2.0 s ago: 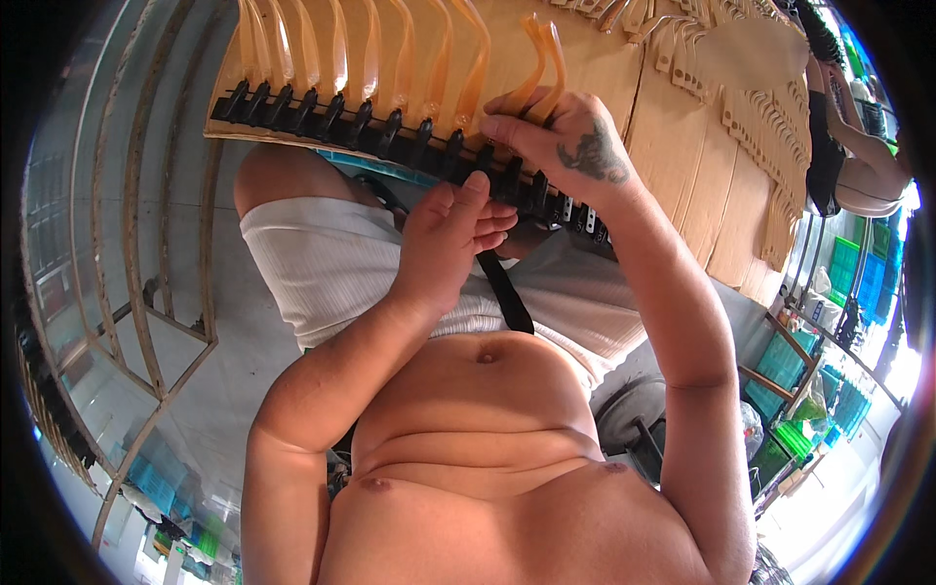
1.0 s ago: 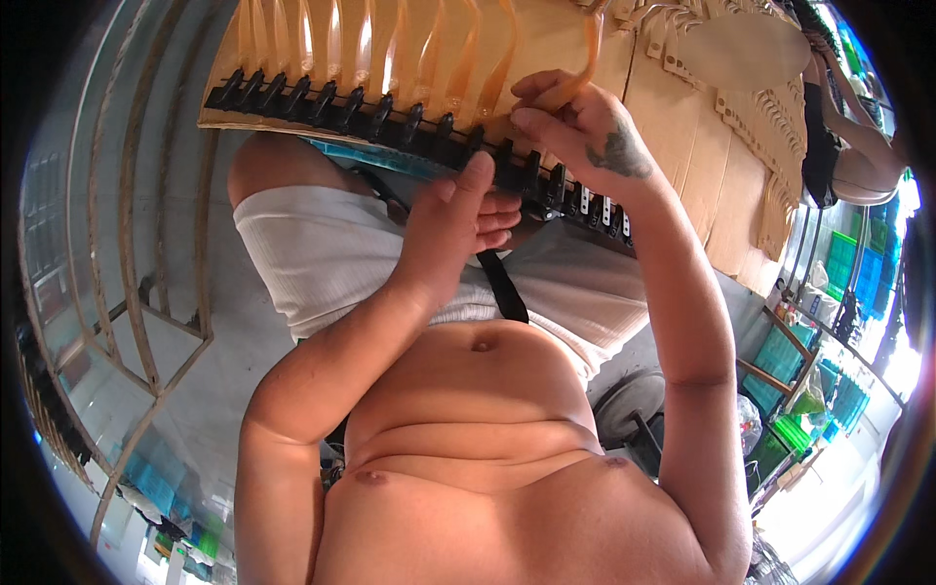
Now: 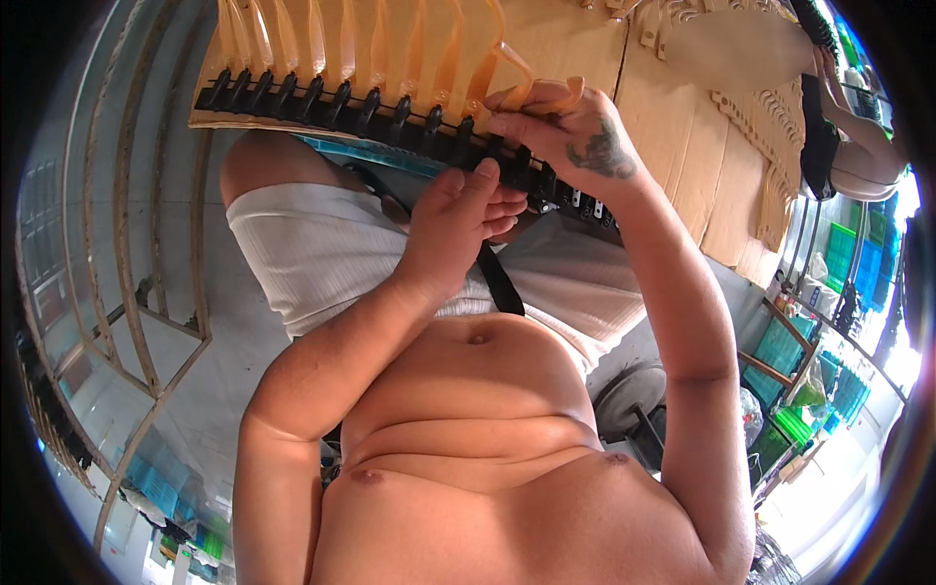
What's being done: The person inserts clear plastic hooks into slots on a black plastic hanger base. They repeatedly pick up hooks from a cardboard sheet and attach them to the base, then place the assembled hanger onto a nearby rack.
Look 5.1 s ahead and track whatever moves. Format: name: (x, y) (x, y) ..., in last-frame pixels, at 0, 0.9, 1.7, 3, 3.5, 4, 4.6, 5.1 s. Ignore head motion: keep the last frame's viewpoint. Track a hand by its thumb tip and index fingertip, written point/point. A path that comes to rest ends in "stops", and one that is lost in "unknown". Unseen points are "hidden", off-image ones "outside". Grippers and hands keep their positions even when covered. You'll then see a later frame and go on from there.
long black clip bar: (398, 132) (406, 131) (424, 130) (453, 153) (437, 140) stops
pair of translucent amber hooks: (535, 91) (588, 86) (586, 81) (508, 62) (508, 62) (508, 62) (508, 62) hidden
bunch of translucent amber hooks: hidden hidden hidden hidden (641, 107) (633, 110) (643, 87) (601, 167)
left hand: (488, 161)/(494, 187) (496, 157)/(505, 181) (517, 161)/(524, 190) (443, 140)/(453, 171) (447, 141)/(460, 174) (415, 153)/(456, 184) (448, 212)/(470, 230) (620, 197)/(613, 159)
right hand: (501, 124)/(503, 109) (560, 106)/(558, 104) (553, 122)/(549, 113) (729, 213)/(747, 206) (653, 143)/(668, 108) (652, 140)/(664, 108) (666, 123)/(672, 101) (612, 209)/(634, 180)

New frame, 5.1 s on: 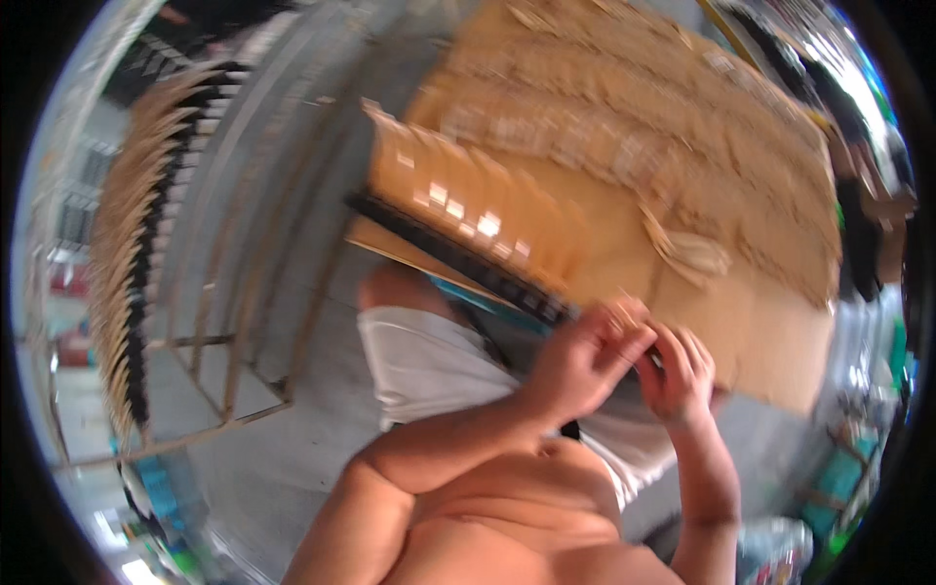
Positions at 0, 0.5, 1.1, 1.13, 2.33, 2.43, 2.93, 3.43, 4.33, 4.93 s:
bunch of translucent amber hooks: (629, 319) (683, 305) (705, 281) (702, 286) (599, 248) (596, 252) (589, 258) (586, 258) (621, 271) (607, 267)
left hand: (636, 338)/(634, 312) (687, 321)/(690, 305) (648, 331)/(639, 318) (627, 332)/(620, 334) (541, 309)/(543, 325) (541, 308)/(544, 325) (539, 310)/(544, 326) (543, 309)/(544, 327) (542, 308)/(548, 329) (545, 317)/(551, 333)
right hand: (641, 350)/(654, 326) (664, 310)/(660, 297) (668, 290)/(667, 283) (665, 293)/(664, 285) (568, 278)/(569, 275) (565, 280)/(565, 278) (558, 284)/(565, 276) (558, 288)/(567, 276) (590, 285)/(591, 278) (580, 289)/(580, 284)

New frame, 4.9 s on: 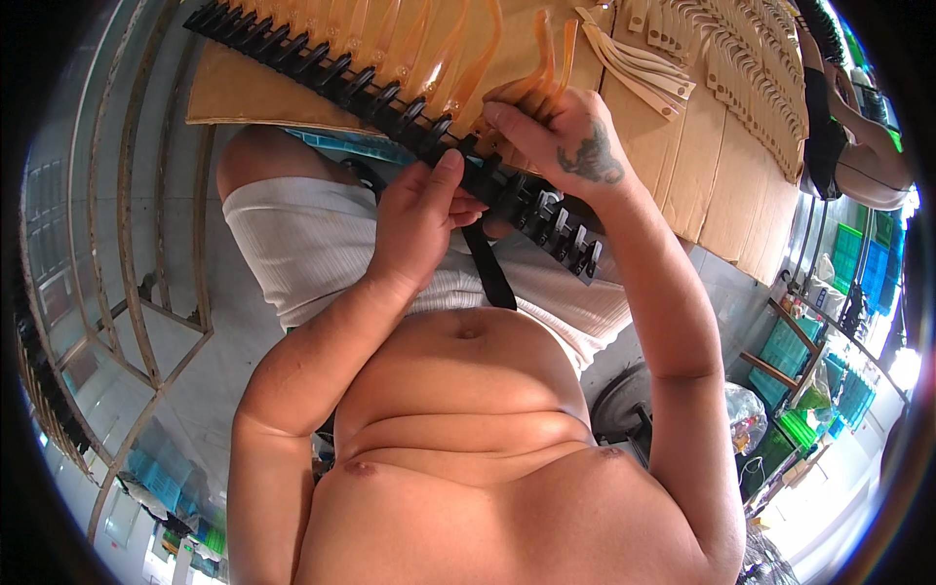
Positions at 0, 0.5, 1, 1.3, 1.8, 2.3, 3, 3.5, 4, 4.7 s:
long black clip bar: (401, 126) (397, 126) (385, 120) (379, 116) (373, 114) (377, 116) (361, 107) (362, 108) (372, 110) (349, 105)
bunch of translucent amber hooks: (538, 80) (532, 79) (549, 86) (525, 83) (516, 77) (536, 82) (565, 77) (518, 85) (502, 83) (483, 63)
left hand: (452, 153)/(463, 175) (453, 153)/(460, 179) (430, 141)/(448, 166) (422, 137)/(442, 161) (419, 133)/(438, 156) (441, 147)/(453, 173) (432, 139)/(454, 164) (438, 149)/(458, 172) (437, 145)/(455, 167) (360, 146)/(402, 168)
right hand: (500, 110)/(500, 106) (497, 112)/(500, 103) (513, 119)/(510, 104) (482, 109)/(483, 98) (475, 106)/(477, 100) (480, 111)/(480, 106) (507, 110)/(507, 98) (476, 119)/(477, 112) (471, 127)/(480, 115) (630, 92)/(643, 64)

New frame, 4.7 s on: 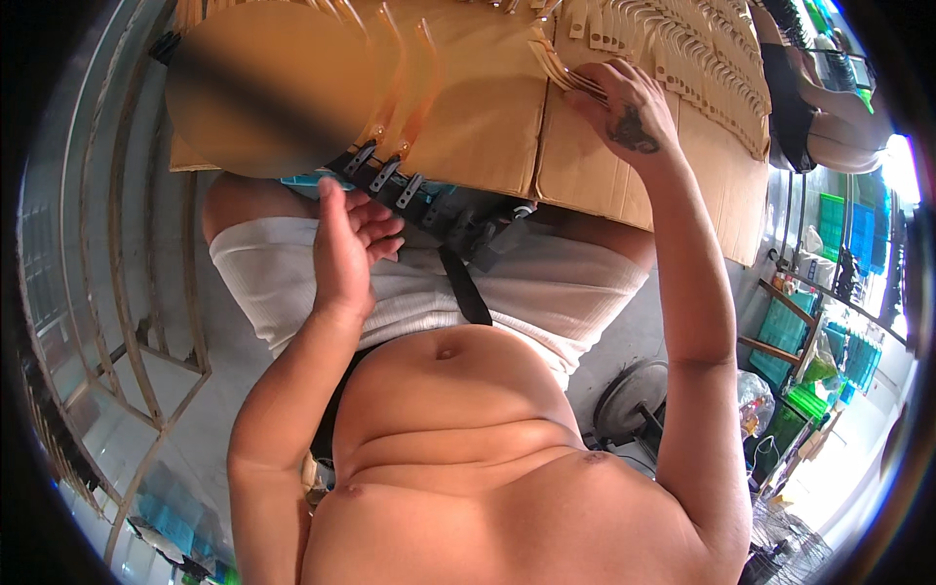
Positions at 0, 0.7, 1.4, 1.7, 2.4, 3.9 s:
bunch of translucent amber hooks: (573, 76) (506, 275) (597, 95) (542, 105) (471, 117) (502, 156)
left hand: (327, 184)/(370, 200) (528, 287)/(563, 281) (350, 216)/(370, 210) (385, 205)/(407, 213) (404, 189)/(418, 210) (424, 217)/(439, 231)
right hand: (578, 98)/(588, 69) (587, 298)/(477, 289) (547, 111)/(550, 91) (500, 116)/(508, 105) (436, 151)/(447, 147) (453, 177)/(452, 155)

